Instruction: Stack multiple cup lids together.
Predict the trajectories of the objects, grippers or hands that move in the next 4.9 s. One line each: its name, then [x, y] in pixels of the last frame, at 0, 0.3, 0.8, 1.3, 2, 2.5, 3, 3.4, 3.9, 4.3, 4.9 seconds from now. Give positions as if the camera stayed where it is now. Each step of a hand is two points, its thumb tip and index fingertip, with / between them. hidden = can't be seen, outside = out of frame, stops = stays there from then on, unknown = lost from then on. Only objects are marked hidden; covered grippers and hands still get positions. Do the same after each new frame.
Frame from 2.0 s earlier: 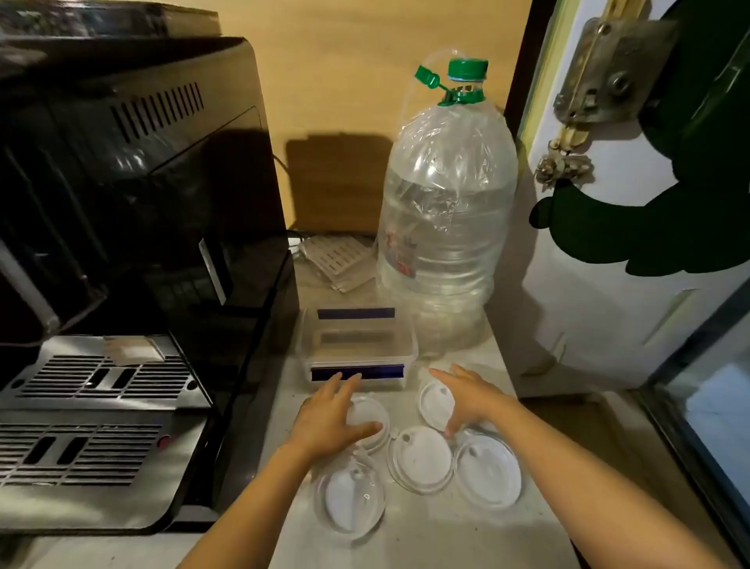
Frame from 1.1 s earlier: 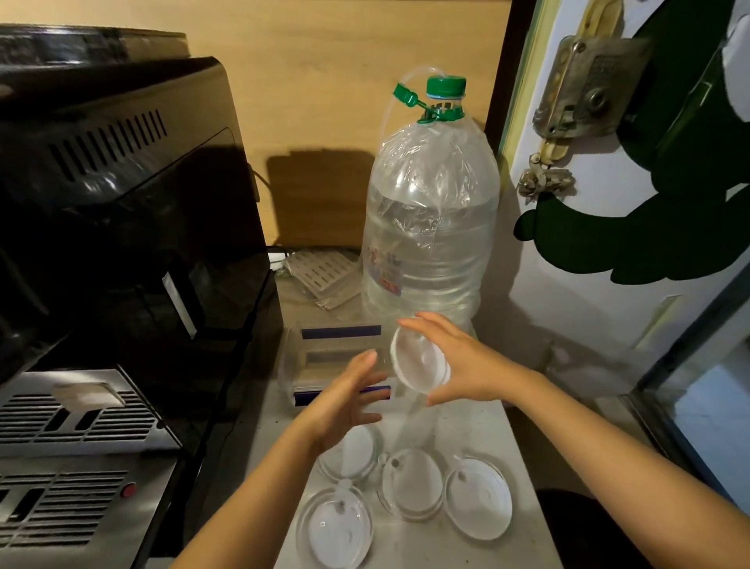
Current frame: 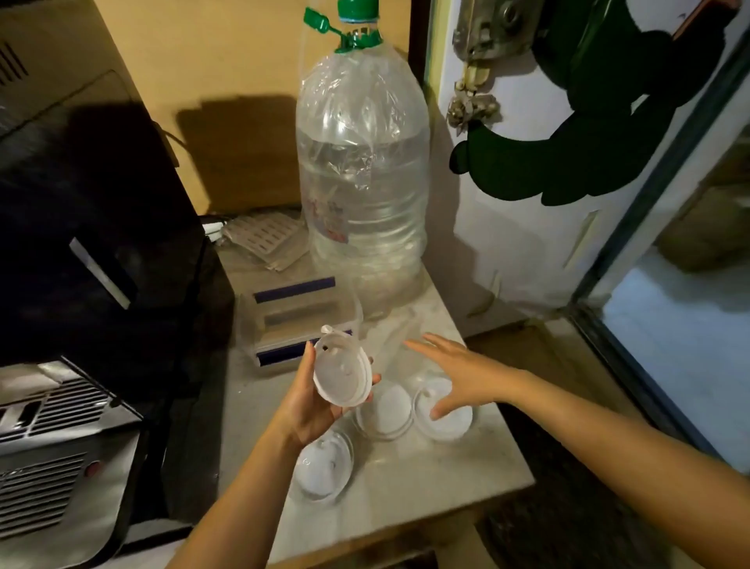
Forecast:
white plastic cup lid: [342, 370] [355, 390] [352, 388] [336, 378] [318, 387] [282, 404] hidden hidden hidden hidden hidden
white plastic cup lid: [443, 411] [437, 410] [433, 396] [365, 354] [332, 380] [294, 399] [251, 441] [252, 445] [261, 412] hidden hidden
white plastic cup lid: [321, 466] [321, 466] [321, 466] [321, 466] [321, 466] [321, 466] [313, 470] [312, 462] [323, 381] [288, 384] [283, 383]
left hand: [319, 347]/[371, 348] [341, 371]/[377, 364] [328, 360]/[365, 363] [323, 349]/[361, 347] [317, 366]/[351, 355] [295, 392]/[314, 370] [254, 418]/[268, 403] [246, 426]/[263, 414] [242, 387]/[269, 374] [242, 357]/[301, 349] [255, 363]/[289, 338]
right hand: [426, 415]/[404, 334] [433, 447]/[416, 371] [432, 426]/[417, 358] [351, 386]/[347, 309] [328, 422]/[305, 339] [314, 445]/[286, 348] [313, 507]/[278, 420] [323, 503]/[287, 422] [340, 423]/[290, 344] [303, 421]/[244, 336] [296, 403]/[241, 342]

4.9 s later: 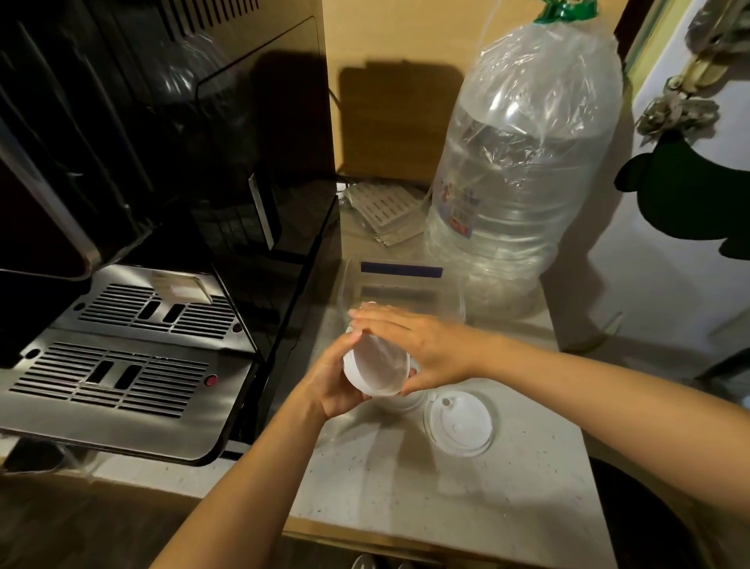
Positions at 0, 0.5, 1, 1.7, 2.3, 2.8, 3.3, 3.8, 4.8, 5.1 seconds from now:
white plastic cup lid: [377, 363] [352, 355] [370, 366] [387, 360] [391, 352] [380, 357] hidden hidden hidden hidden
white plastic cup lid: [459, 422] [459, 422] [452, 422] [460, 392] [453, 319] [398, 319] [381, 332] [376, 332] [354, 333] [353, 331]
white plastic cup lid: [402, 398] [402, 398] [402, 398] [402, 398] [402, 398] [402, 398] [402, 398] [402, 398] [386, 377] [394, 371]
left hand: [368, 340]/[396, 321] [351, 349]/[368, 331] [369, 354]/[379, 345] [390, 352]/[393, 343] [392, 333]/[394, 332] [369, 317]/[391, 318] [362, 325]/[387, 308] [366, 331]/[391, 307] [355, 330]/[361, 318] [354, 326]/[362, 317]
right hand: [385, 388]/[351, 310] [408, 388]/[395, 312] [448, 457]/[441, 382] [449, 417]/[456, 359] [474, 289]/[426, 291] [420, 298]/[395, 288] [407, 307]/[386, 311] [394, 309]/[377, 306] [372, 400]/[395, 355] [383, 394]/[405, 352]

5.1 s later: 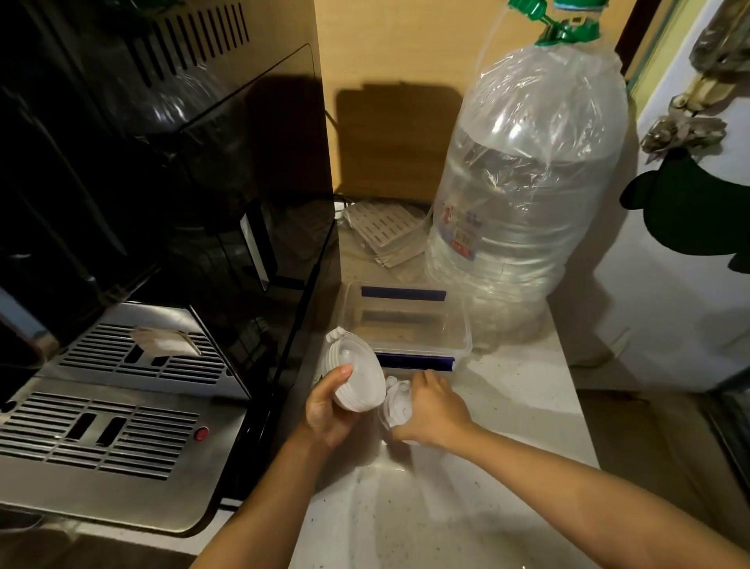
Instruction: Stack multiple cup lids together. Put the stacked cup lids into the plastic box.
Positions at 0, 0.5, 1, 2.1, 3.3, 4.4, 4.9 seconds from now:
white plastic cup lid: [355, 372] [367, 366] [374, 354] hidden hidden hidden hidden
white plastic cup lid: [398, 406] [423, 355] [415, 316] [396, 331] [430, 278] [409, 300] [401, 319]
left hand: [356, 367]/[364, 349] [365, 363]/[372, 347] [369, 345]/[386, 324] [382, 337]/[402, 308] [438, 317]/[425, 234] [413, 333]/[397, 279] [402, 320]/[395, 301]
right hand: [387, 431]/[409, 383] [403, 364]/[405, 327] [426, 284]/[393, 291] [400, 304]/[397, 305] [443, 288]/[407, 261] [414, 307]/[409, 294] [406, 316]/[404, 315]

